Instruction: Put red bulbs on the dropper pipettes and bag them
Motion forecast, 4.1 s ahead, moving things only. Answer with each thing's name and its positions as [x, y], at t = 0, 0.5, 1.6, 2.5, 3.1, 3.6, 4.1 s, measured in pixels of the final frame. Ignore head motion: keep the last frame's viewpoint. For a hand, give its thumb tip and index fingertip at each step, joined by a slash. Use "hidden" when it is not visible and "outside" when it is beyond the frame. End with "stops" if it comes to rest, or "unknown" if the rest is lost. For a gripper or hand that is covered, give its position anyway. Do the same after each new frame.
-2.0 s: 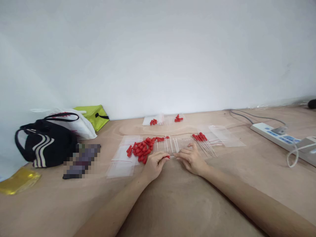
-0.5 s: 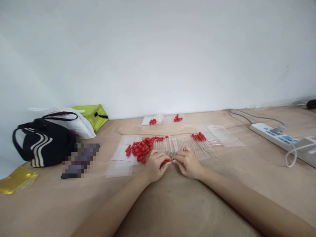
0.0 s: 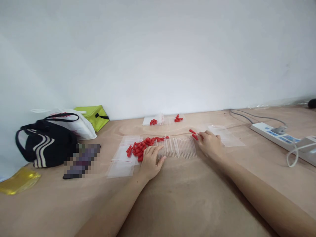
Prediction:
red rubber bulb: hidden hidden [146, 140] [166, 150] [164, 155] [165, 154] [168, 160]
clear glass pipette tube: hidden hidden [190, 147] [182, 148] [173, 155] [173, 155] [175, 158]
left hand: [163, 157]/[164, 148] [164, 158]/[165, 151] [146, 139]/[149, 140] [164, 154]/[165, 154] [166, 157]/[163, 156] [167, 156]/[168, 155] [169, 160]/[170, 162]
right hand: [198, 136]/[197, 138] [199, 140]/[201, 143] [189, 145]/[189, 146] [185, 149]/[181, 149] [179, 156]/[176, 157] [178, 157]/[176, 158] [178, 157]/[174, 160]

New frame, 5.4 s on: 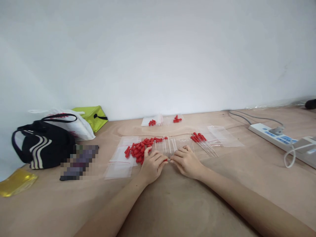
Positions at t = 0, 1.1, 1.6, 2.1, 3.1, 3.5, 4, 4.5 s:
red rubber bulb: [166, 161] [193, 138] stops
clear glass pipette tube: [172, 161] [199, 146] hidden hidden hidden hidden hidden hidden
red rubber bulb: hidden hidden hidden [150, 144] [167, 152] [165, 154] [165, 153] [166, 156]
clear glass pipette tube: hidden hidden hidden [187, 146] [175, 152] [176, 152] [175, 153] [174, 156]
left hand: [166, 161]/[169, 162] [159, 153]/[154, 148] [149, 143]/[150, 140] [150, 146]/[152, 144] [166, 156]/[165, 158] [166, 156]/[166, 154] [166, 155]/[167, 153] [168, 156]/[170, 157]
right hand: [172, 161]/[171, 163] [191, 143]/[195, 146] [193, 144]/[195, 149] [188, 143]/[190, 146] [179, 152]/[178, 154] [179, 152]/[179, 154] [179, 153]/[178, 155] [178, 155]/[177, 158]

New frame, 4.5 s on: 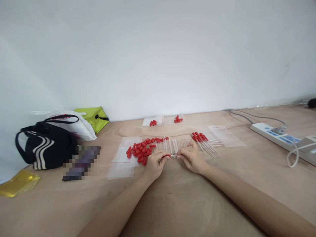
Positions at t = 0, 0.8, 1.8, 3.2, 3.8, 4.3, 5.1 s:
red rubber bulb: [167, 156] [168, 162] [192, 137] stops
clear glass pipette tube: [175, 156] [176, 160] [198, 145] hidden hidden hidden hidden
red rubber bulb: hidden hidden hidden [151, 145] [161, 151] [165, 153] [167, 158]
clear glass pipette tube: hidden hidden hidden [188, 141] [176, 151] [174, 153] [175, 157]
left hand: [169, 156]/[171, 157] [173, 162]/[173, 164] [165, 157]/[166, 152] [154, 147]/[153, 148] [162, 153]/[162, 148] [165, 154]/[169, 152] [168, 159]/[171, 160]
right hand: [179, 155]/[178, 158] [178, 158]/[178, 162] [196, 140]/[196, 141] [189, 142]/[191, 144] [180, 154]/[176, 153] [179, 156]/[175, 155] [182, 158]/[175, 158]

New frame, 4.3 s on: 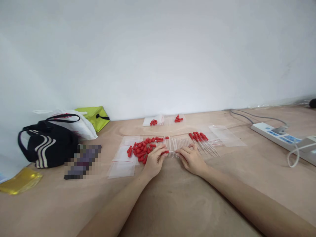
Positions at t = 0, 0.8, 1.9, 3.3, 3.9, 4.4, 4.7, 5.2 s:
red rubber bulb: [165, 152] [168, 157] [168, 161] [189, 136] stops
clear glass pipette tube: [174, 153] [175, 156] [174, 160] [195, 145] hidden hidden hidden hidden
red rubber bulb: hidden hidden hidden hidden [150, 142] [154, 141] [162, 151] [164, 153]
clear glass pipette tube: hidden hidden hidden hidden hidden [183, 148] [179, 148] [173, 153]
left hand: [166, 153]/[169, 151] [169, 158]/[171, 159] [170, 162]/[172, 162] [159, 152]/[153, 148] [154, 147]/[156, 146] [155, 143]/[157, 140] [163, 153]/[162, 155] [166, 154]/[167, 150]
right hand: [179, 155]/[175, 154] [183, 157]/[176, 157] [176, 160]/[177, 161] [190, 144]/[193, 148] [191, 145]/[193, 148] [183, 148]/[184, 151] [183, 150]/[179, 149] [179, 155]/[175, 154]

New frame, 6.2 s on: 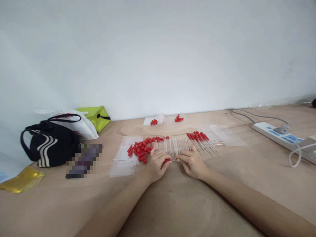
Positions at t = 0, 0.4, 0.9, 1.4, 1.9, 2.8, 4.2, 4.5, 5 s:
red rubber bulb: [167, 160] [167, 161] [189, 134] stops
clear glass pipette tube: [175, 159] [175, 161] [195, 142] [195, 145] hidden hidden [197, 147] stops
red rubber bulb: hidden hidden hidden hidden [161, 140] [162, 132] [163, 155] [165, 158] [165, 161]
clear glass pipette tube: hidden hidden hidden hidden hidden [189, 147] [172, 154] [173, 157] [174, 160]
left hand: [170, 161]/[171, 162] [170, 162]/[170, 165] [166, 158]/[167, 147] [165, 157]/[166, 153] [163, 142]/[163, 140] [164, 134]/[164, 132] [165, 156]/[167, 155] [166, 159]/[169, 160] [168, 163]/[171, 162]
right hand: [180, 159]/[176, 161] [177, 160]/[175, 164] [194, 141]/[193, 140] [195, 140]/[196, 141] [191, 145]/[193, 148] [191, 146]/[194, 149] [179, 155]/[176, 157] [179, 155]/[176, 158] [177, 159]/[177, 164]

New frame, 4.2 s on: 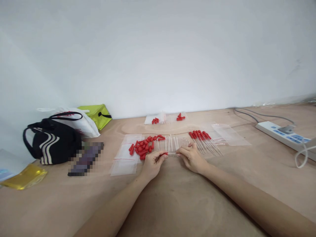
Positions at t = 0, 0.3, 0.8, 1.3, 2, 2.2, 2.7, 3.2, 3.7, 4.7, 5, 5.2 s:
red rubber bulb: [164, 154] [166, 157] [167, 160] [167, 157] [205, 135] stops
clear glass pipette tube: [173, 153] [174, 155] [175, 159] [174, 157] [212, 142] hidden hidden hidden hidden hidden hidden hidden
red rubber bulb: hidden hidden hidden hidden hidden hidden hidden [150, 148] [160, 145] [168, 157] stops
clear glass pipette tube: hidden hidden hidden hidden hidden hidden hidden [187, 143] [189, 140] [178, 155] [176, 156] [176, 157]
left hand: [166, 155]/[169, 154] [167, 158]/[170, 159] [169, 162]/[173, 161] [168, 158]/[172, 156] [164, 157]/[167, 152] [161, 154]/[162, 152] [152, 150]/[149, 147] [152, 148]/[152, 146] [157, 150]/[159, 148] [170, 158]/[170, 159] [169, 157]/[170, 158] [169, 158]/[173, 158]
right hand: [181, 154]/[177, 156] [181, 154]/[178, 156] [178, 158]/[178, 163] [176, 157]/[176, 158] [203, 139]/[205, 138] [196, 140]/[198, 141] [190, 146]/[193, 149] [189, 146]/[192, 151] [189, 142]/[189, 143] [183, 156]/[180, 157] [181, 158]/[179, 159] [181, 159]/[177, 160]

